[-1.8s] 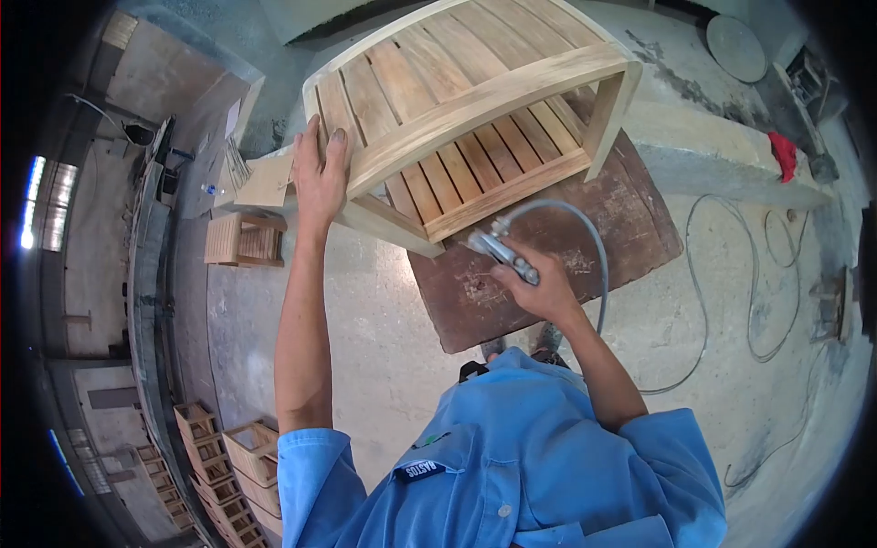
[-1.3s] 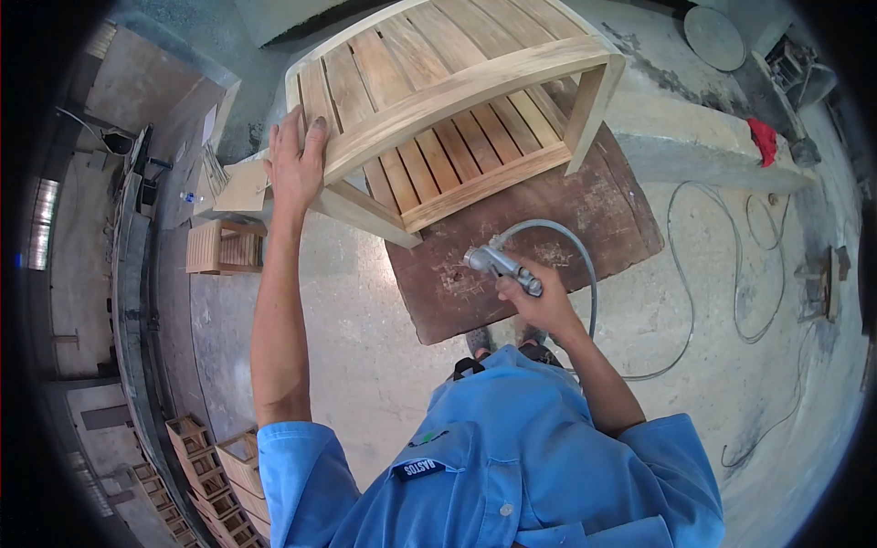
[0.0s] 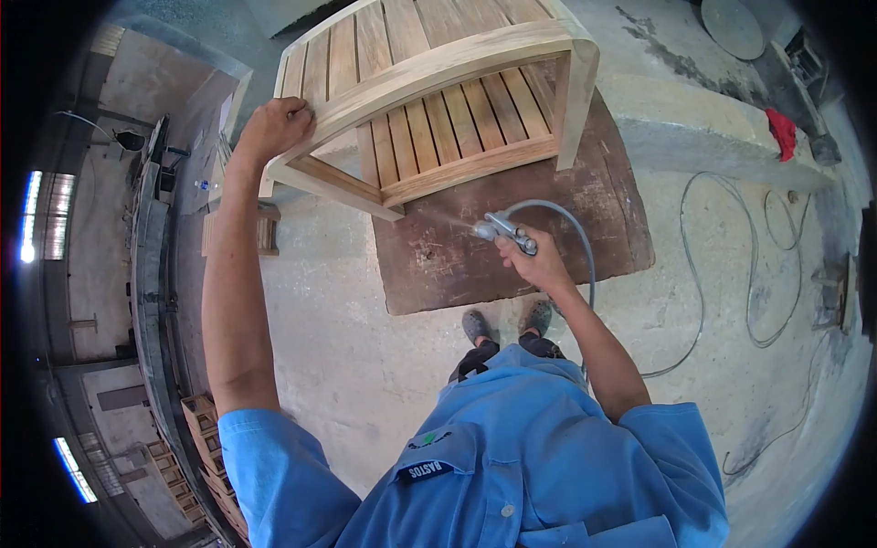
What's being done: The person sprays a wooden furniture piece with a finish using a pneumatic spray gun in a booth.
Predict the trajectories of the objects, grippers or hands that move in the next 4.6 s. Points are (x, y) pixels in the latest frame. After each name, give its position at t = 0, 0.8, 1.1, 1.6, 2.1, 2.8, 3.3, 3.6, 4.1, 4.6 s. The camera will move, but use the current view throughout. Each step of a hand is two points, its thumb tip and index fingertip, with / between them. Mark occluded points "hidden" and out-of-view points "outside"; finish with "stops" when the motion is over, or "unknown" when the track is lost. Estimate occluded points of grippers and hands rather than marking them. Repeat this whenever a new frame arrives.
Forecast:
slatted wooden bench: (432, 96) (395, 103) (395, 103) (395, 103) (414, 83) (371, 82) (364, 80) (379, 78) (406, 59) (414, 48)
metal spray gun with hose: (506, 232) (448, 313) (326, 339) (578, 356) (697, 325) outside (268, 40) outside (640, 298) (563, 270)
brown square turntable: (510, 205) (510, 205) (510, 205) (510, 205) (510, 205) (482, 195) (483, 186) stops
left hand: (307, 113)/(306, 110) (244, 210)/(256, 209) (373, 346)/(374, 344) (371, 326)/(374, 326) (324, 155)/(304, 145) (329, 158)/(313, 151) (333, 159)/(314, 153) (332, 155)/(314, 147) (308, 72)/(305, 70) (307, 51)/(306, 55)
right hand: (499, 240)/(499, 235) (437, 327)/(451, 299) (336, 358)/(315, 329) (547, 368)/(571, 342) (691, 339)/(703, 308) outside (253, 67)/(276, 36) outside (619, 303)/(638, 288) (537, 281)/(571, 251)

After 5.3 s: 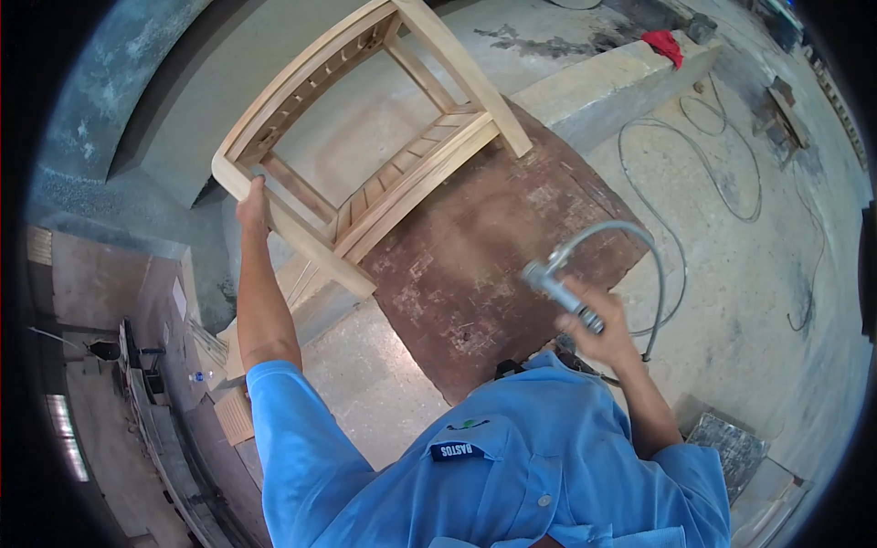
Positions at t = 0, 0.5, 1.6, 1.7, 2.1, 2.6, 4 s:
slatted wooden bench: (367, 148) (373, 140) (366, 148) (365, 145) (365, 125) (383, 127) (483, 130)
metal spray gun with hose: (562, 295) (587, 261) (561, 176) (540, 194) (479, 213) (472, 233) (747, 362)
brown square turntable: (491, 247) (491, 247) (491, 247) (491, 247) (491, 247) (468, 239) (515, 239)
left hand: (261, 175)/(257, 190) (262, 175)/(260, 189) (268, 190)/(261, 195) (268, 188)/(263, 195) (291, 219)/(284, 221) (302, 212)/(299, 216) (504, 282)/(466, 247)
right hand: (556, 318)/(566, 273) (576, 286)/(588, 248) (558, 204)/(562, 160) (540, 222)/(539, 180) (478, 243)/(476, 198) (475, 265)/(469, 214) (748, 393)/(745, 338)

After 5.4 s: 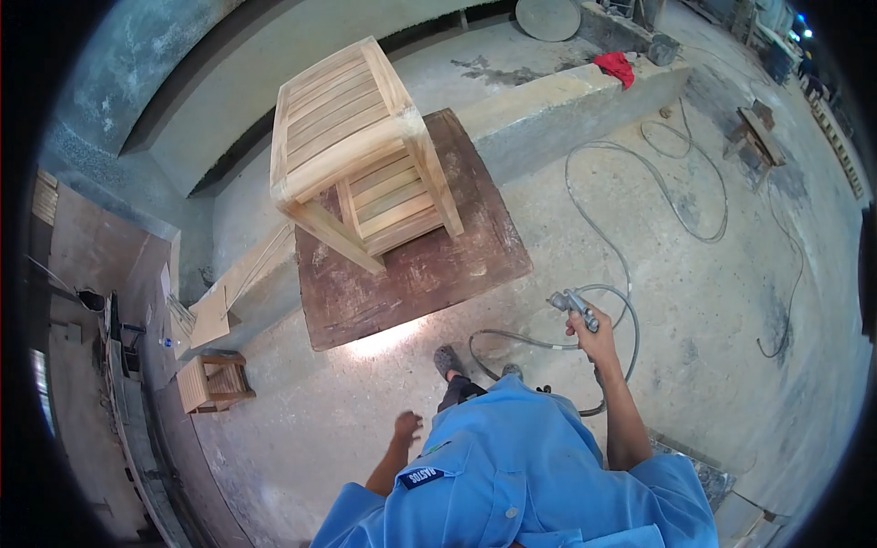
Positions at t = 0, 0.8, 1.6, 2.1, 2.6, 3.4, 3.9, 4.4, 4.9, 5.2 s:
metal spray gun with hose: (574, 307) (509, 287) (415, 229) (400, 235) (413, 236) (454, 280) (415, 313) (451, 308) (500, 320) (540, 327)
brown square turntable: (404, 233) (404, 233) (404, 233) (404, 233) (404, 233) (404, 233) (373, 242) (374, 237) (384, 228) (390, 236)
left hand: (419, 415)/(420, 411) (421, 403)/(415, 397) (399, 425)/(394, 421) (385, 404)/(383, 401) (385, 405)/(382, 402) (388, 387)/(388, 386) (326, 212)/(299, 202) (327, 216)/(305, 205) (301, 221)/(284, 217) (349, 249)/(343, 238)
right hand: (573, 310)/(570, 295) (509, 325)/(506, 266) (408, 244)/(412, 217) (392, 249)/(399, 228) (405, 251)/(414, 224) (444, 294)/(455, 267) (406, 327)/(417, 301) (436, 320)/(454, 294) (490, 337)/(502, 308) (533, 346)/(537, 313)

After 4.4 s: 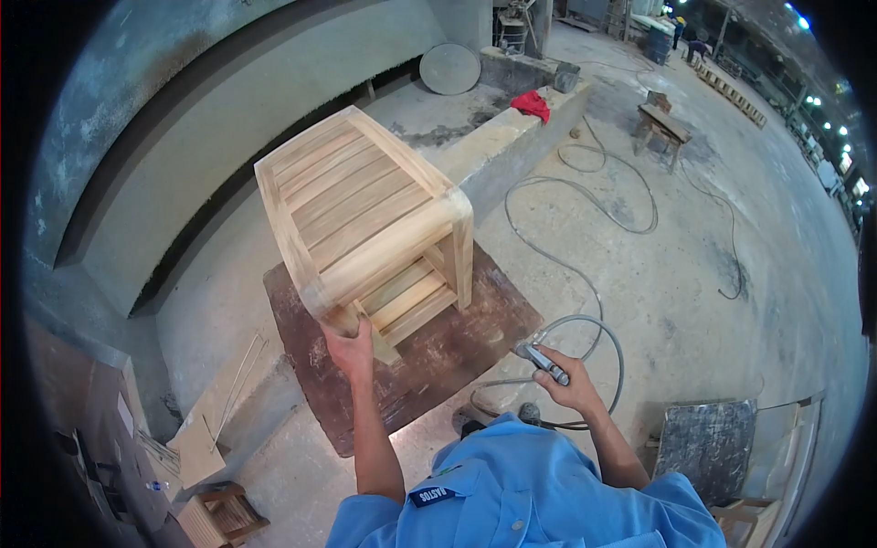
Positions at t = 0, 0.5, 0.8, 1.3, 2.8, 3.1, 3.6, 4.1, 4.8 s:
slatted wooden bench: (373, 233) (360, 242) (383, 248) (392, 250) (391, 257) (391, 257) (391, 257) (391, 257) (378, 245)
metal spray gun with hose: (541, 362) (585, 353) (620, 343) (631, 355) (597, 354) (567, 349) (536, 340) (538, 300) (534, 282)
brown square turntable: (397, 326) (405, 315) (419, 320) (429, 319) (422, 324) stops
left hand: (361, 315)/(326, 308) (326, 328)/(300, 327) (403, 344)/(387, 335) (384, 377)/(366, 357) (516, 505)/(511, 501) (507, 495)/(496, 494) (471, 472)/(465, 471) (355, 395)/(335, 391) (299, 320)/(291, 321)
right hand: (534, 377)/(537, 349) (584, 369)/(580, 343) (623, 358)/(611, 334) (639, 372)/(622, 346) (615, 362)/(581, 349) (593, 351)/(552, 342) (541, 348)/(528, 336) (531, 311)/(530, 300) (529, 300)/(530, 269)

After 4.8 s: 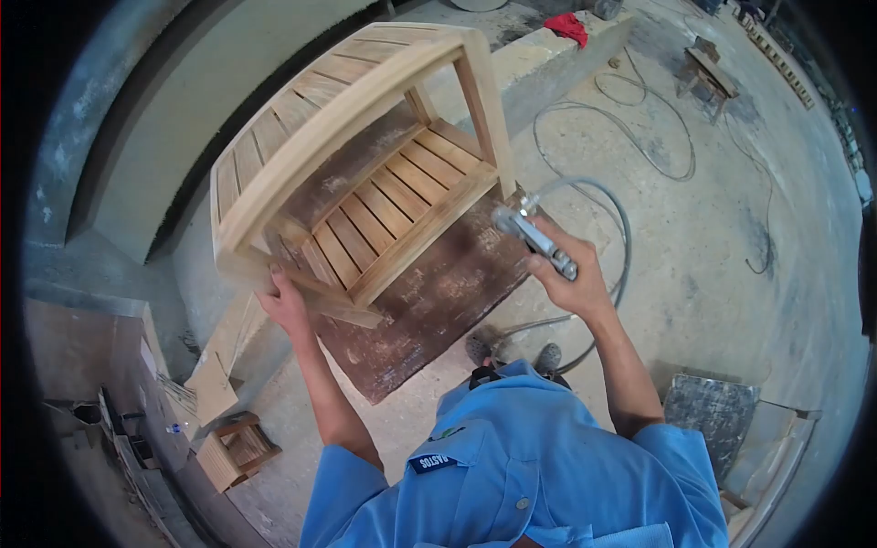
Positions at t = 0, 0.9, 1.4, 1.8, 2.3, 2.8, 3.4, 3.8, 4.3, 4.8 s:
slatted wooden bench: (363, 178) (321, 153) (322, 153) (321, 154) (329, 158) (357, 174) (427, 206) stops
metal spray gun with hose: (534, 238) (555, 243) (465, 339) (546, 250) (557, 245) (563, 253) (746, 236) (772, 296) (758, 303) (756, 300)
left hand: (276, 267)/(271, 266) (232, 202)/(221, 198) (233, 206)/(221, 208) (230, 210)/(222, 211) (240, 213)/(231, 213) (290, 276)/(274, 278) (552, 328)/(549, 310) (775, 365)/(777, 367) unknown
right hand: (525, 260)/(530, 220) (545, 257)/(557, 230) (468, 359)/(457, 319) (538, 268)/(543, 241) (554, 261)/(556, 234) (562, 281)/(559, 236) (738, 254)/(746, 212) (741, 351)/(759, 314) (735, 370)/(762, 315) (756, 326)/(750, 280)

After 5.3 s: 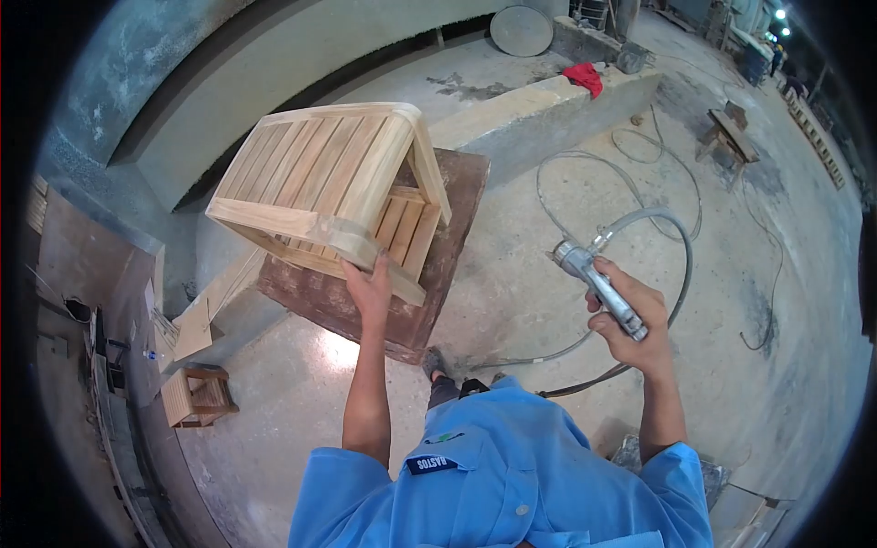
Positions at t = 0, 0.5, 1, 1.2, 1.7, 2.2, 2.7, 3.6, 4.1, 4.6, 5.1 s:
slatted wooden bench: (340, 199) (352, 203) (352, 201) (349, 199) (335, 201) (345, 203) (352, 213) (350, 214) (332, 199) (303, 177) (297, 171)
metal spray gun with hose: (598, 285) (586, 263) (543, 281) (582, 220) (489, 297) (501, 295) (481, 272) (477, 325) (538, 294) (468, 325) (408, 190)
brown square turntable: (381, 253) (394, 250) (399, 245) (395, 244) (377, 257) (389, 258) (399, 240) stops
left hand: (385, 251)/(354, 243) (346, 275)/(331, 269) (334, 277)/(327, 270) (344, 277)/(331, 268) (365, 274)/(345, 266) (357, 277)/(338, 268) (284, 287)/(284, 285) (309, 283)/(298, 278) (261, 217)/(259, 225) (219, 163)/(221, 189) (216, 161)/(223, 184)
right hand: (583, 324)/(598, 259) (574, 302)/(586, 238) (537, 303)/(530, 266) (567, 259)/(570, 192) (493, 313)/(484, 275) (503, 310)/(499, 277) (489, 287)/(472, 265) (477, 341)/(466, 315) (532, 312)/(534, 280) (467, 345)/(463, 305) (403, 216)/(405, 171)

